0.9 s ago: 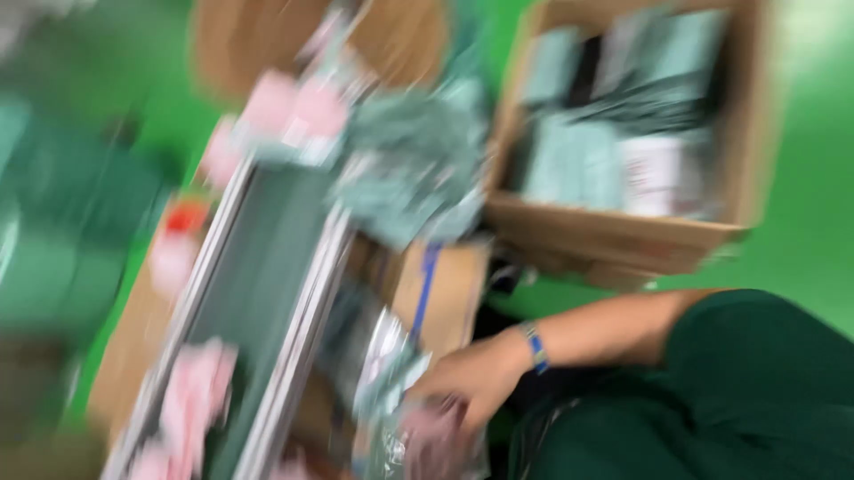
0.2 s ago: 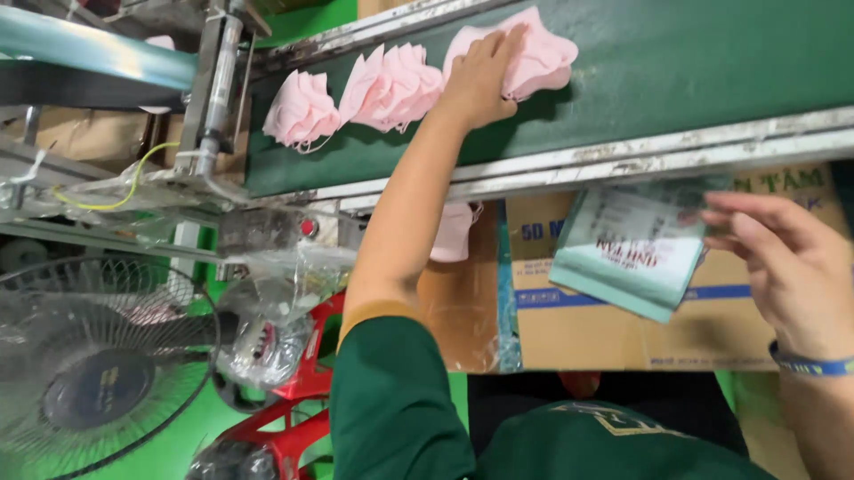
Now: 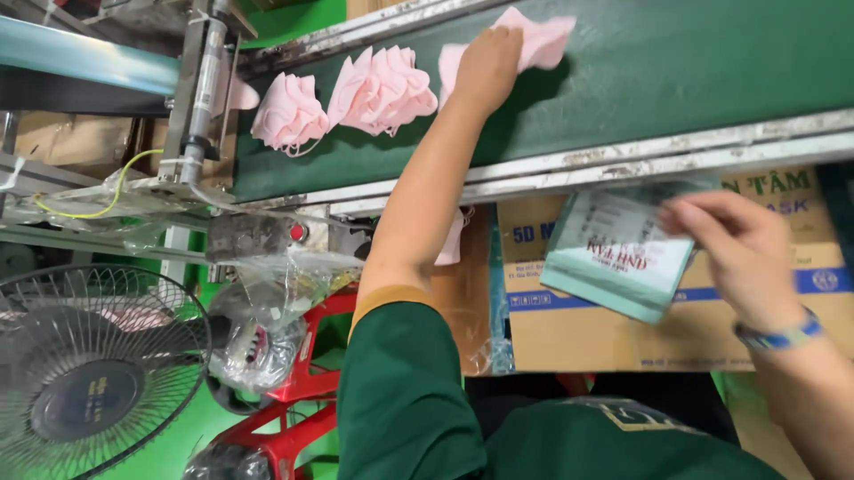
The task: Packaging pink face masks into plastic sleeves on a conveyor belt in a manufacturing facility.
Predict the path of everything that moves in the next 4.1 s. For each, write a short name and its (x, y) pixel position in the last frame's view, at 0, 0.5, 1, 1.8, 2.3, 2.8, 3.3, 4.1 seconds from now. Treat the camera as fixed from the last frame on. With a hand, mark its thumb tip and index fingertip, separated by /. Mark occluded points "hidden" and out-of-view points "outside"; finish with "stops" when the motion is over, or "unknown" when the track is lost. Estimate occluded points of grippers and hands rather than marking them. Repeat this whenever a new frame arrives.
stack of pink face masks: (518, 48) (641, 233) (550, 276) (542, 315) (559, 331) (550, 412) (587, 351) (566, 276)
teal printed plastic sleeve: (624, 247) (603, 261) (577, 277) (577, 277) (577, 277) (577, 277) (585, 247) (563, 302)
left hand: (520, 68)/(523, 43) (617, 246)/(593, 181) (533, 315)/(506, 259) (541, 359)/(520, 291) (545, 340)/(537, 292) (508, 368)/(514, 335) (575, 347)/(585, 312) (545, 311)/(550, 284)
right hand: (683, 211)/(673, 208) (631, 274)/(628, 236) (564, 338)/(555, 281) (563, 353)/(559, 287) (560, 351)/(551, 311) (579, 315)/(575, 287) (592, 261)/(589, 245) (550, 335)/(540, 297)

